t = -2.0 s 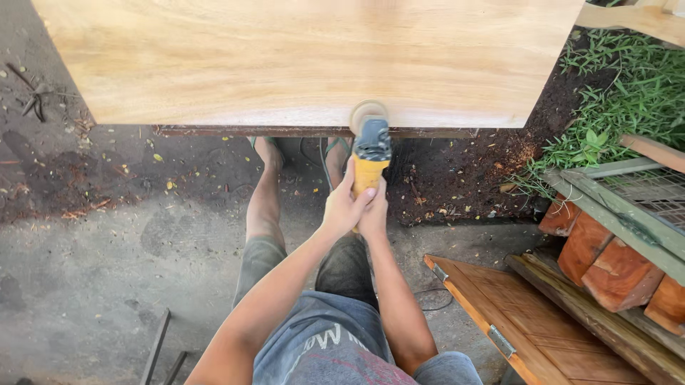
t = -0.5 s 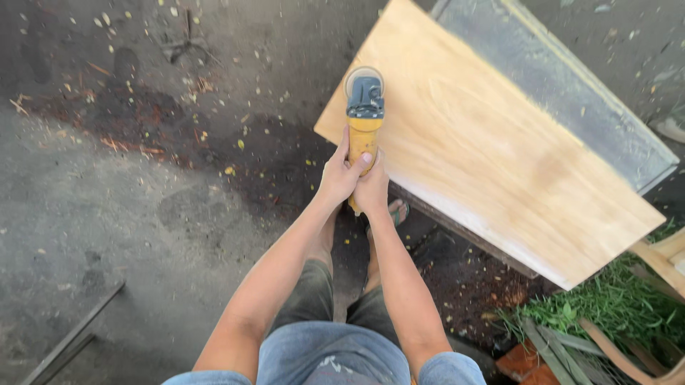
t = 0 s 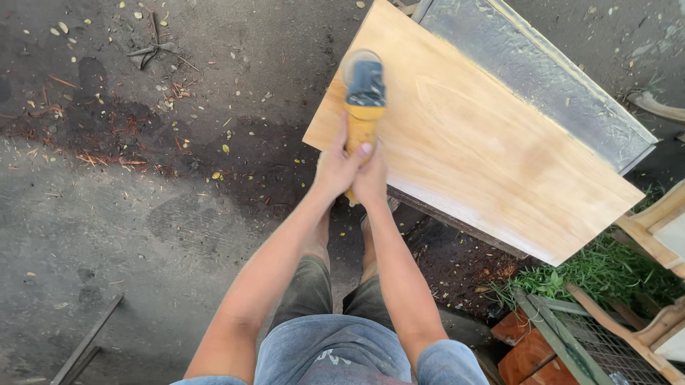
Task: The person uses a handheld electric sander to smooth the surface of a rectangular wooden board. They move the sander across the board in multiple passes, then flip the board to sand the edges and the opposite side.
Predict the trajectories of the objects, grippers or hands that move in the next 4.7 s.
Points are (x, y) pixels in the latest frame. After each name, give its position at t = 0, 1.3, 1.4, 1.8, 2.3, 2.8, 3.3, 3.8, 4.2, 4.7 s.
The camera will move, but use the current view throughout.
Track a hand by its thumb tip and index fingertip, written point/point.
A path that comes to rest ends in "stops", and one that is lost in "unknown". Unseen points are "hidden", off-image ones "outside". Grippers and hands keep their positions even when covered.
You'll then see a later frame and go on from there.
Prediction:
yellow electric disc sander: (363, 118) (362, 40) (385, 67) (432, 109) (541, 182) (594, 219) (572, 237) (558, 249) (543, 246) (456, 199)
left hand: (369, 144)/(341, 110) (371, 73)/(346, 37) (397, 90)/(368, 53) (441, 136)/(415, 103) (539, 205)/(521, 172) (595, 239)/(581, 207) (585, 262)/(563, 231) (569, 271)/(551, 240) (548, 266)/(530, 235) (464, 224)/(438, 192)
right hand: (345, 151)/(362, 132) (349, 83)/(374, 62) (365, 106)/(391, 87) (418, 146)/(439, 126) (525, 197)/(528, 189) (575, 232)/(580, 227) (555, 254)/(560, 246) (543, 263)/(551, 255) (524, 258)/(530, 251) (440, 222)/(455, 207)

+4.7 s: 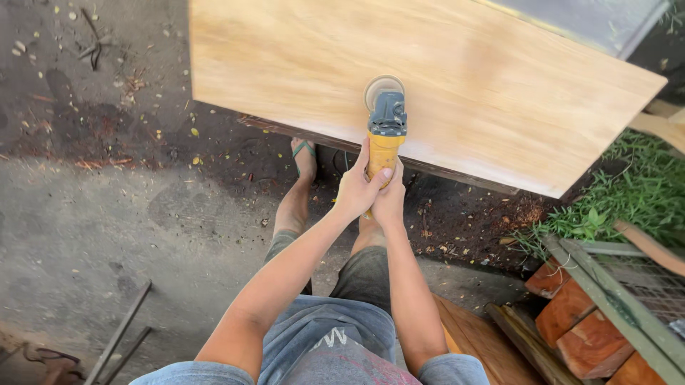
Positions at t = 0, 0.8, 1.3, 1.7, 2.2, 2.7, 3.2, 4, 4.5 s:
yellow electric disc sander: (384, 143) (223, 98) (249, 80) (279, 105) (303, 135) (261, 141) (450, 223) (510, 222) (540, 222)
left hand: (389, 172)/(363, 137) (221, 123)/(212, 99) (252, 105)/(229, 77) (283, 133)/(262, 102) (299, 164)/(284, 129) (274, 171)/(260, 142) (439, 247)/(427, 213) (513, 248)/(501, 212) (536, 245)/(529, 207)
right hand: (367, 173)/(391, 153) (231, 141)/(251, 112) (246, 123)/(270, 97) (257, 135)/(284, 113) (284, 160)/(306, 142) (266, 181)/(282, 150) (426, 238)/(447, 225) (487, 241)/(506, 229) (512, 234)/(518, 228)

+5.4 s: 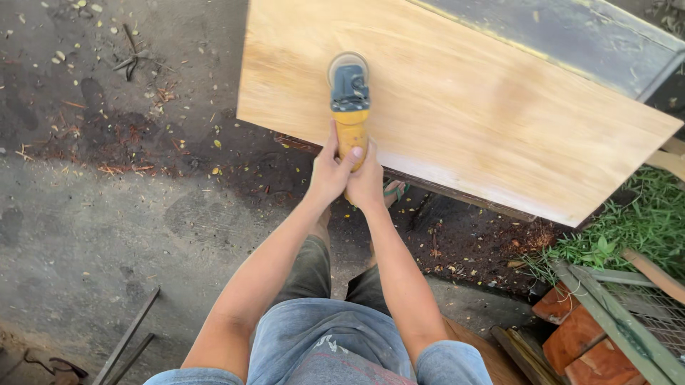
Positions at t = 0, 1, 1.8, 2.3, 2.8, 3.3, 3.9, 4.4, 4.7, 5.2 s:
yellow electric disc sander: (351, 120) (489, 165) (575, 171) (540, 155) (356, 70) (331, 25) (591, 267) (567, 279) (566, 275) (583, 298)
light rectangular wooden board: (444, 107) (444, 107) (444, 107) (444, 107) (444, 107) (444, 107) (456, 90) (456, 80) (458, 75) (488, 92)
left hand: (359, 149)/(331, 120) (493, 192)/(473, 158) (579, 197)/(555, 160) (545, 181)/(519, 141) (365, 100)/(337, 72) (304, 102)/(284, 65) (494, 71)/(494, 19) (481, 57)/outside (490, 44)/outside (469, 101)/(461, 71)
right hand: (335, 156)/(361, 136) (470, 192)/(486, 183) (550, 196)/(561, 186) (514, 178)/(527, 168) (344, 112)/(368, 87) (313, 82)/(343, 45) (557, 263)/(573, 264) (540, 278)/(549, 277) (539, 274)/(548, 272) (554, 297)/(564, 294)

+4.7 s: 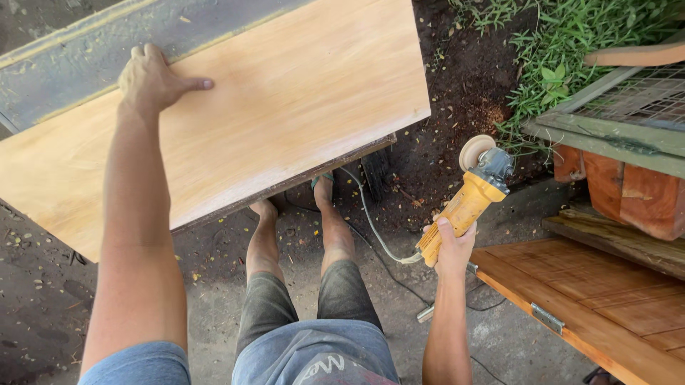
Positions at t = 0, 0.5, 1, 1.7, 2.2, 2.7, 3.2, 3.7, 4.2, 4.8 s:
yellow electric disc sander: (471, 199) (492, 216) (514, 288) outside (330, 359) (309, 356) (315, 344) (346, 332) (398, 311) (404, 309)
light rectangular wooden board: (230, 123) (210, 146) (187, 227) (141, 265) (170, 276) (176, 268) (186, 263) (200, 256) (214, 244) (230, 231)
left hand: (217, 88)/(164, 60) (178, 183)/(142, 175) (185, 256)/(176, 245) (170, 290)/(167, 287) (200, 305)/(198, 304) (191, 294)/(190, 294) (192, 292)/(187, 294) (191, 287)/(187, 290) (195, 280)/(184, 286) (196, 273)/(187, 281)
right hand: (443, 219)/(456, 207) (460, 237)/(477, 221) (472, 308)/(497, 277) outside outside/(339, 361) outside/(321, 356) (302, 384)/(330, 347) (331, 371)/(357, 336) (379, 349)/(407, 318) (389, 349)/(417, 313)

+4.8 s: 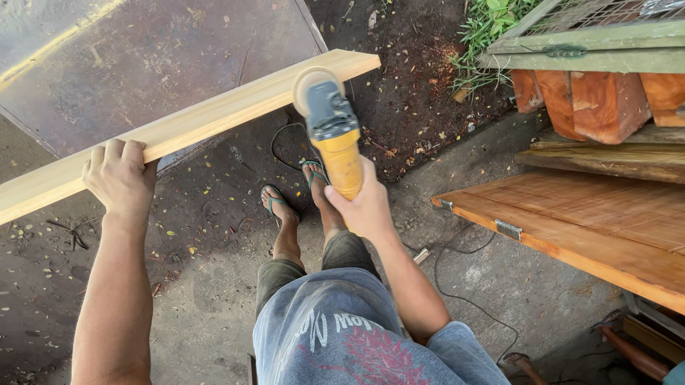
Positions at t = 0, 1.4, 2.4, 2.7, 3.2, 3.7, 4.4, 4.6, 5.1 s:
yellow electric disc sander: (337, 148) (196, 256) outside outside outside (20, 314) (81, 286) (50, 283) (104, 255)
light rectangular wooden board: (182, 130) (60, 194) outside outside outside (11, 210) (27, 193) (50, 176) (77, 162)
left hand: (149, 159)/(138, 159) outside outside outside outside outside outside outside outside
right hand: (329, 189)/(352, 155) (192, 298)/(207, 261) outside outside outside (22, 362)/(48, 320) (80, 336)/(105, 290) (58, 338)/(82, 285) (106, 308)/(132, 255)

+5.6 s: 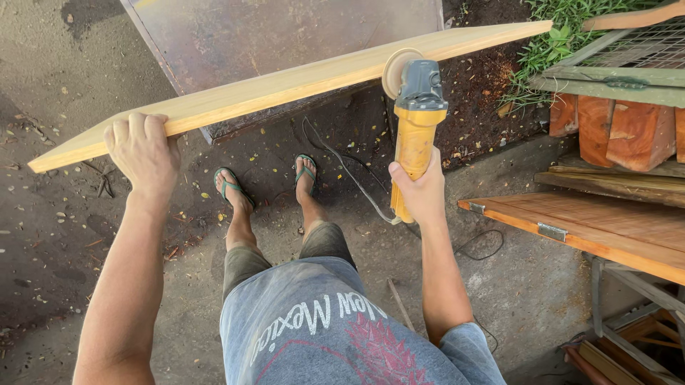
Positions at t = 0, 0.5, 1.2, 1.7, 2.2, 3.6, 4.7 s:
yellow electric disc sander: (416, 128) (385, 136) (607, 83) (367, 167) (128, 195) (245, 152) (176, 151)
light rectangular wooden board: (289, 86) (292, 86) (285, 84) (318, 89) (222, 103) (256, 69) (235, 59)
left hand: (163, 135)/(161, 129) (161, 140)/(161, 136) (178, 129)/(168, 129) (112, 143)/(57, 121) (91, 139)/(75, 127) (60, 118)/(37, 102) (38, 109)/(18, 100)
right hand: (394, 166)/(413, 147) (381, 177)/(403, 145) (572, 102)/(587, 94) (348, 207)/(366, 180) (130, 241)/(145, 198) (234, 198)/(251, 166) (179, 197)/(194, 153)

